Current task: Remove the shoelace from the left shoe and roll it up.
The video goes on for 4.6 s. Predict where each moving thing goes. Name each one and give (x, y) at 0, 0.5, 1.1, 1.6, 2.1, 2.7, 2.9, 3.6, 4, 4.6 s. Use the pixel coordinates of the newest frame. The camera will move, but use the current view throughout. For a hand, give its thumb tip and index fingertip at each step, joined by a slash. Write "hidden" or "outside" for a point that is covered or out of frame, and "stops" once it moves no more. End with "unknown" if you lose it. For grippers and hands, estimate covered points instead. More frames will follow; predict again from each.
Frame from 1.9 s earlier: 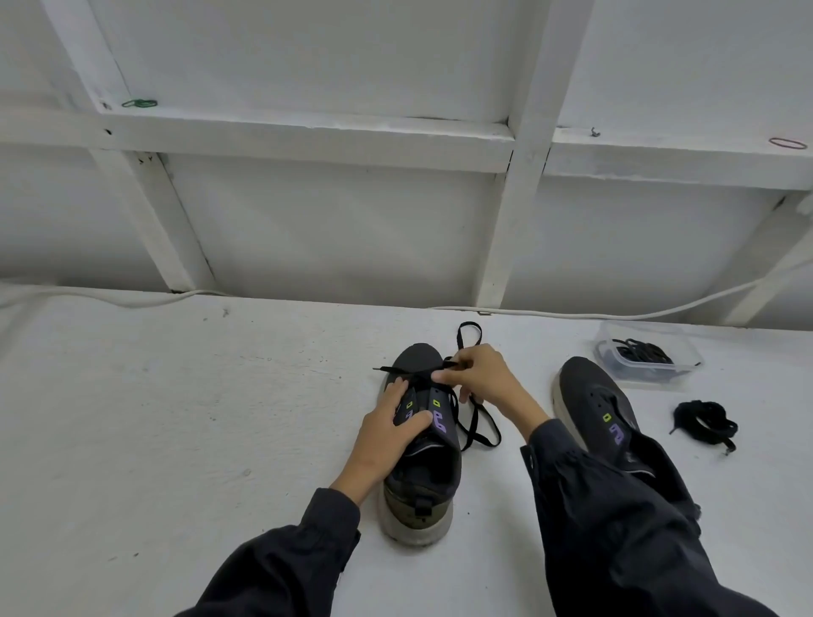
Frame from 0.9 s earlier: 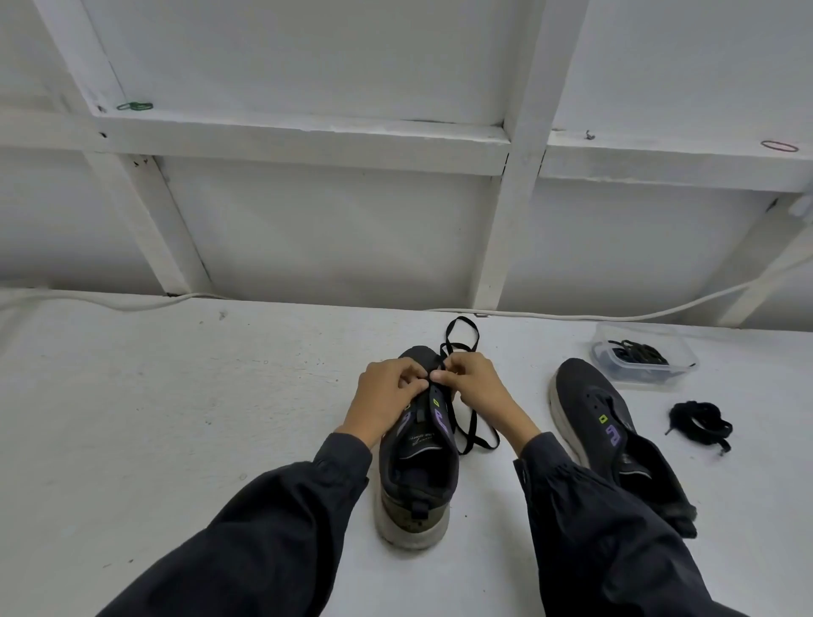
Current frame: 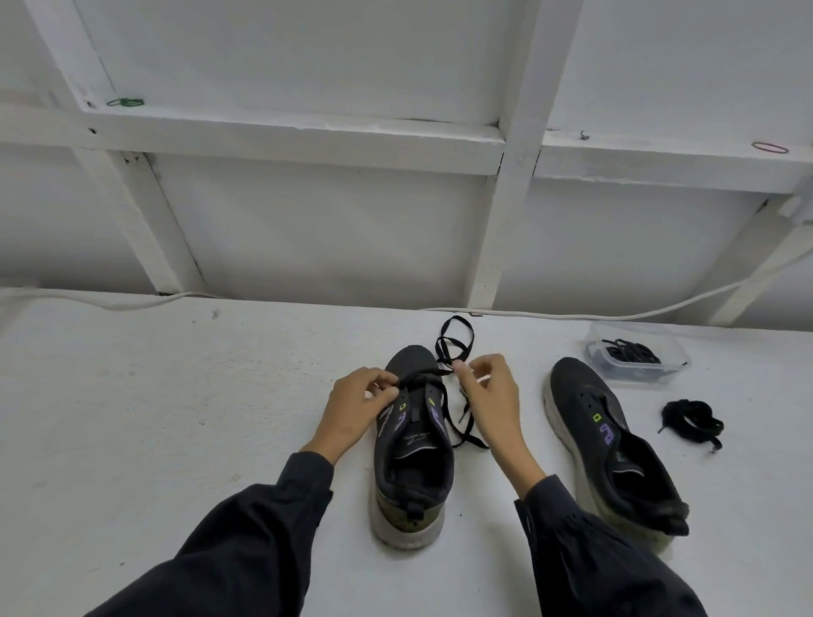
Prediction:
flat black shoelace: (450, 368) (445, 358) (434, 352) (413, 346) (413, 345) (400, 347) (392, 349) stops
left hand: (393, 389)/(396, 380) (380, 347)/(378, 353) (374, 330)/(369, 343) (367, 328)/(363, 340) (378, 343)/(375, 348) (372, 336)/(369, 344) (374, 328)/(367, 340) (406, 369)/(397, 378) (359, 314)/(362, 320) (398, 380)/(391, 383)
right hand: (454, 362)/(466, 371) (414, 410)/(415, 379) (417, 409)/(417, 385) (418, 409)/(422, 388) (416, 408)/(424, 386) (415, 409)/(422, 385) (416, 409)/(413, 390) (414, 407)/(424, 382) (413, 408)/(426, 382) (416, 411)/(425, 390)

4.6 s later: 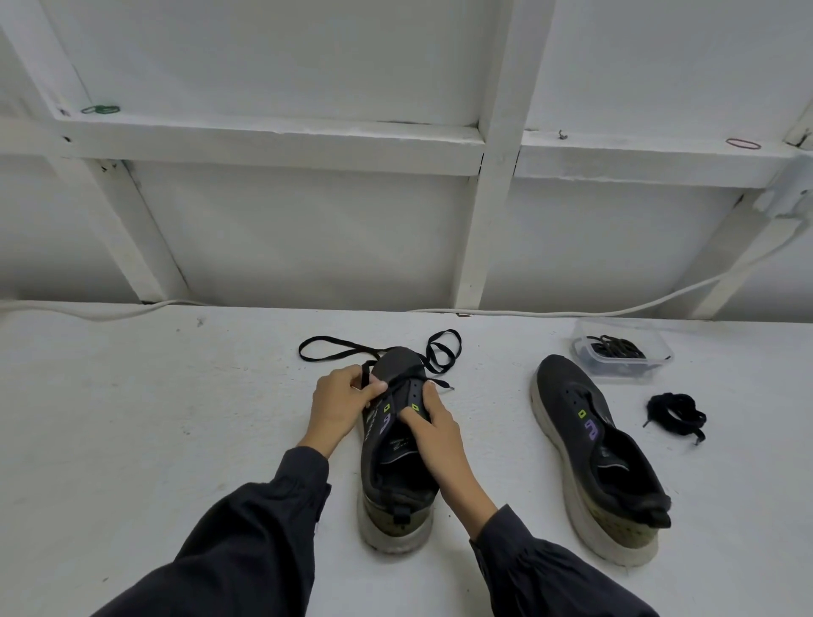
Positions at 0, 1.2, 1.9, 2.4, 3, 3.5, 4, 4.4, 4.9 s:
flat black shoelace: (372, 352) (370, 349) (363, 354) (375, 344) (413, 338) (393, 360) (403, 361) (392, 358) (415, 376)
left hand: (385, 382)/(378, 386) (383, 373)/(374, 383) (390, 365)/(391, 372) (329, 331)/(331, 343) (415, 333)/(440, 361) (417, 328)/(442, 313) (433, 338)/(461, 352) (409, 312)/(443, 333) (432, 358)/(463, 390)
right hand: (403, 413)/(412, 391) (400, 412)/(409, 384) (398, 383)/(399, 364) (420, 327)/(416, 322) (418, 268)/(414, 267) (418, 387)/(419, 392) (417, 318)/(420, 325) (410, 383)/(393, 385) (439, 332)/(446, 342)

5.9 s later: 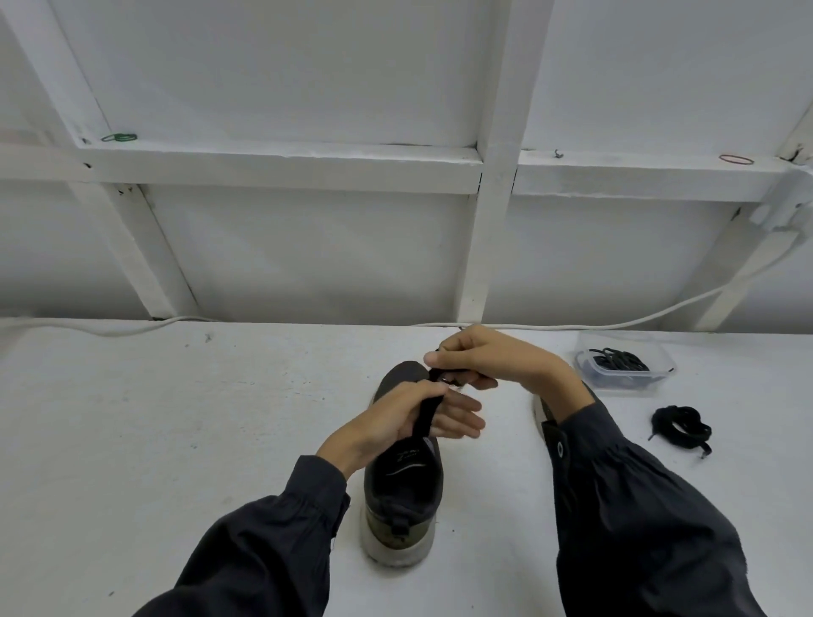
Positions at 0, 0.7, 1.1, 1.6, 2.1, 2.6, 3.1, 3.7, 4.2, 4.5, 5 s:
flat black shoelace: (428, 405) (418, 395) (416, 394) (421, 393) (411, 388) (431, 394) (426, 385) (418, 383) (423, 383) (439, 420) (438, 417)
left hand: (445, 380)/(480, 406) (434, 360)/(472, 393) (430, 364)/(468, 391) (447, 365)/(476, 378) (436, 364)/(459, 366) (467, 423)/(480, 400) (461, 424)/(476, 372) (457, 420)/(449, 400) (444, 359)/(474, 360) (458, 377)/(496, 416) (439, 363)/(490, 407)
right hand: (423, 359)/(455, 379) (424, 410)/(426, 419) (433, 357)/(441, 375) (427, 394)/(433, 409) (421, 416)/(416, 439) (425, 349)/(449, 375) (424, 422)/(423, 442) (433, 388)/(439, 384) (423, 427)/(426, 429) (440, 391)/(440, 391) (453, 386)/(446, 382)

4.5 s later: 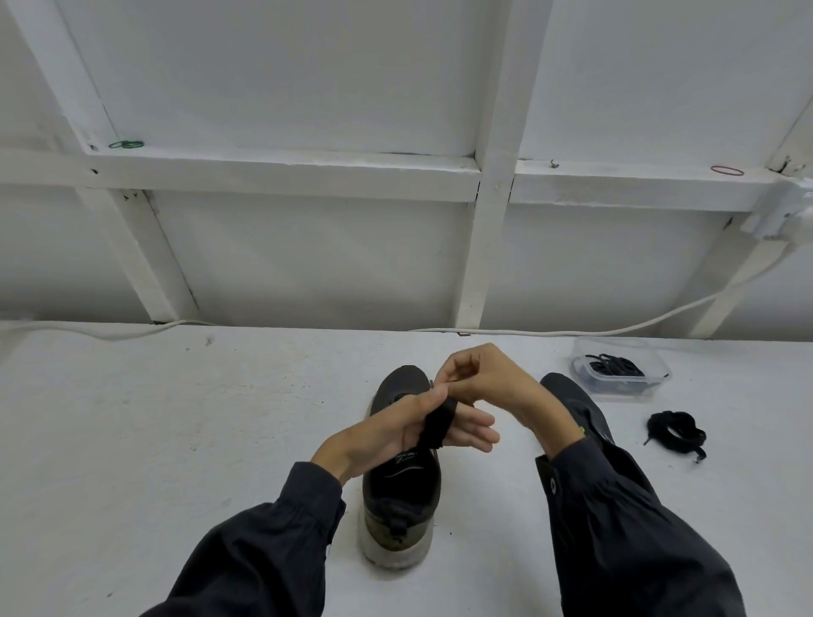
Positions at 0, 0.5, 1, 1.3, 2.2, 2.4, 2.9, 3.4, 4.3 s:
flat black shoelace: (437, 422) (436, 419) (439, 402) (437, 397) (431, 418) (430, 422) (430, 432) (437, 400) (484, 403)
left hand: (456, 379)/(493, 419) (437, 365)/(487, 409) (436, 356)/(481, 380) (435, 361)/(473, 371) (442, 366)/(467, 429) (450, 371)/(464, 438) (462, 383)/(452, 437) (451, 366)/(442, 413) (491, 358)/(490, 408)
right hand: (438, 394)/(438, 393) (451, 389)/(445, 384) (450, 402)/(446, 393) (423, 412)/(436, 388) (444, 394)/(419, 393) (442, 399)/(420, 397) (439, 399)/(433, 403) (445, 407)/(435, 409) (486, 405)/(477, 413)

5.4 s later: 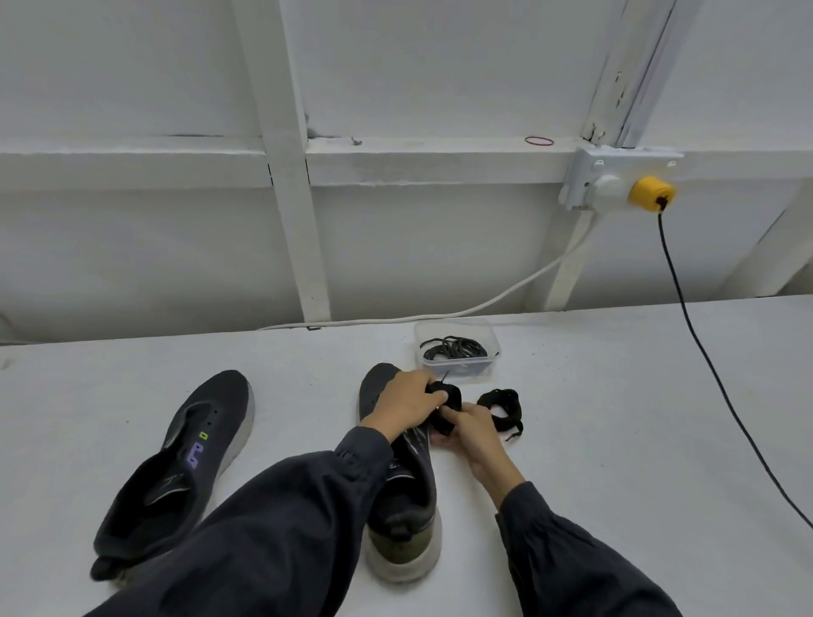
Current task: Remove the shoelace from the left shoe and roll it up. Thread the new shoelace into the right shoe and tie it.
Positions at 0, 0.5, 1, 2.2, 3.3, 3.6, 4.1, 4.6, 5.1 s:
flat black shoelace: (443, 406) (409, 412) (438, 405) stops
round dark grey shoelace: (442, 350) (442, 350) (442, 350) (447, 347) (313, 301) (250, 347) (275, 356) (251, 340) (263, 348)
round dark grey shoelace: (467, 349) (467, 349) (467, 349) (460, 347) (382, 309) (330, 321) (338, 345) (347, 361) (343, 353)
left hand: (442, 392)/(431, 398) (409, 393)/(399, 401) (434, 396)/(416, 401) (430, 341)/(433, 344) (308, 313)/(306, 314) (239, 358)/(239, 359) (273, 374)/(266, 374) (304, 358)/(306, 356) (333, 342)/(342, 348)
right hand: (441, 415)/(435, 418) (408, 422)/(396, 422) (437, 405)/(439, 415) (466, 353)/(472, 346) (389, 313)/(392, 312) (337, 326)/(341, 324) (359, 336)/(351, 345) (360, 365)/(363, 362) (346, 349)/(342, 357)

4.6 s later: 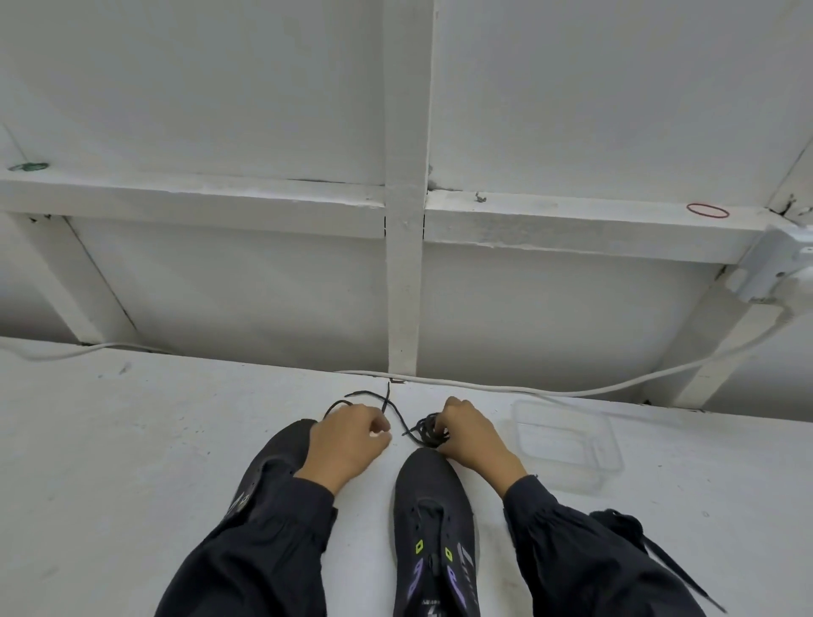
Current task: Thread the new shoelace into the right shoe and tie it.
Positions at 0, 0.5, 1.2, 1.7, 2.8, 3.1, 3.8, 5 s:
round dark grey shoelace: (340, 410) (355, 436) stops
round dark grey shoelace: (429, 430) (433, 434) (491, 403) (489, 445) (461, 447) (448, 436) (450, 358) (454, 436)
left hand: (387, 424)/(388, 420) (423, 418)/(431, 425) (406, 431)/(421, 435) (362, 442)/(376, 448) (433, 366)/(453, 387) (423, 402)/(451, 424) (398, 334)/(409, 324) (421, 449)/(417, 432)
right hand: (443, 439)/(447, 434) (437, 431)/(432, 439) (521, 381)/(507, 396) (521, 311)/(522, 321) (468, 394)/(454, 412) (432, 370)/(414, 394) (490, 332)/(478, 338) (441, 440)/(421, 432)

